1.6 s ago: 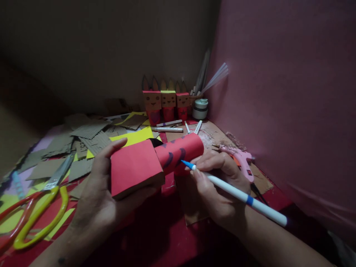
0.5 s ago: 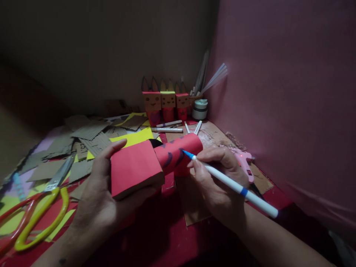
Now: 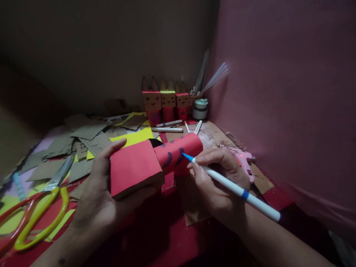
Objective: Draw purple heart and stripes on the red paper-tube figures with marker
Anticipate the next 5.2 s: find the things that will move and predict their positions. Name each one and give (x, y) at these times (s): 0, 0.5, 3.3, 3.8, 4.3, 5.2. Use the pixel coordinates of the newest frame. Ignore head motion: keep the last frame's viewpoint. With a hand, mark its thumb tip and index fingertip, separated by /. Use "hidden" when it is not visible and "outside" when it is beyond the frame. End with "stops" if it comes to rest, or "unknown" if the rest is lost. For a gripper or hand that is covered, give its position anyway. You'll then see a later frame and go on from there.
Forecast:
red paper-tube animal figure with box head: (158, 162) (158, 161) (157, 161) (156, 160) (166, 168) (175, 164)
white marker with blue tip and band: (231, 185) (236, 189) (222, 171) (224, 170) (248, 159) (250, 167)
right hand: (196, 163)/(199, 170) (198, 166)/(202, 172) (197, 157)/(202, 149) (197, 158)/(203, 147) (215, 145)/(223, 133) (204, 155)/(205, 155)

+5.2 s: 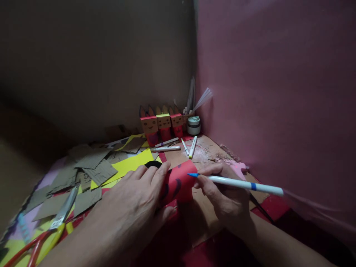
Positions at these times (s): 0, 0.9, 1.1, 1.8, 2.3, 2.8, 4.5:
red paper-tube animal figure with box head: (175, 186) (181, 183) (181, 183) (181, 183) (180, 183) (180, 183) hidden

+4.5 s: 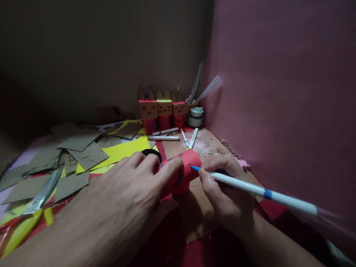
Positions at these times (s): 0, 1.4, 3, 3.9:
white marker with blue tip and band: (254, 189) (259, 191) (255, 187) (251, 201)
right hand: (200, 171)/(204, 176) (206, 172)/(210, 176) (205, 169)/(210, 175) (202, 182)/(206, 192)

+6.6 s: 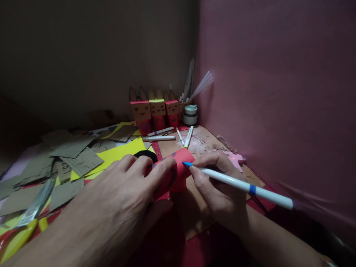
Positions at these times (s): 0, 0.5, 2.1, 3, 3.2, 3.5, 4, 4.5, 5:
white marker with blue tip and band: (238, 184) (237, 183) (239, 183) (242, 181) (245, 182) (243, 180) (244, 183) stops
left hand: (161, 187)/(169, 167) (163, 188)/(173, 167) (168, 186)/(178, 170) stops
right hand: (191, 168)/(194, 171) (191, 169)/(193, 172) (193, 168)/(197, 170) (195, 169)/(200, 172) (197, 167)/(202, 171) (196, 168)/(200, 170) (196, 169)/(201, 173) stops

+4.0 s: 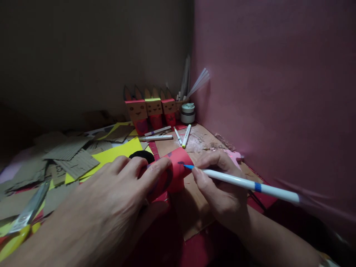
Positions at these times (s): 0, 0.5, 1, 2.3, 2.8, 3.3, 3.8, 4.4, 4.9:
white marker with blue tip and band: (241, 182) (242, 183) (243, 183) (238, 189) (241, 186) (244, 186) (243, 186) (241, 186) (240, 184)
right hand: (192, 169)/(197, 173) (194, 169)/(199, 173) (195, 170)/(199, 175) (192, 179)/(197, 185) (193, 174)/(198, 178) (195, 172)/(200, 177) (195, 173)/(199, 178) (193, 173)/(197, 177) (192, 171)/(196, 173)

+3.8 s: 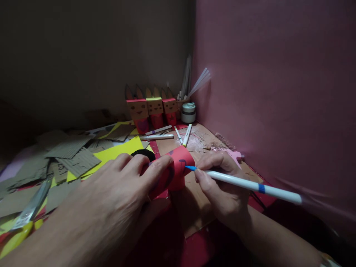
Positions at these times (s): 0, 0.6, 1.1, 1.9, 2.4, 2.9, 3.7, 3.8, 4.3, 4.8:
right hand: (196, 170)/(200, 175) (194, 171)/(198, 175) (193, 168)/(197, 170) (191, 167)/(196, 170) (192, 168)/(196, 170) (190, 169)/(195, 170) (191, 170)/(196, 174) (192, 171)/(197, 174) (189, 170)/(194, 173) (190, 174)/(195, 180)

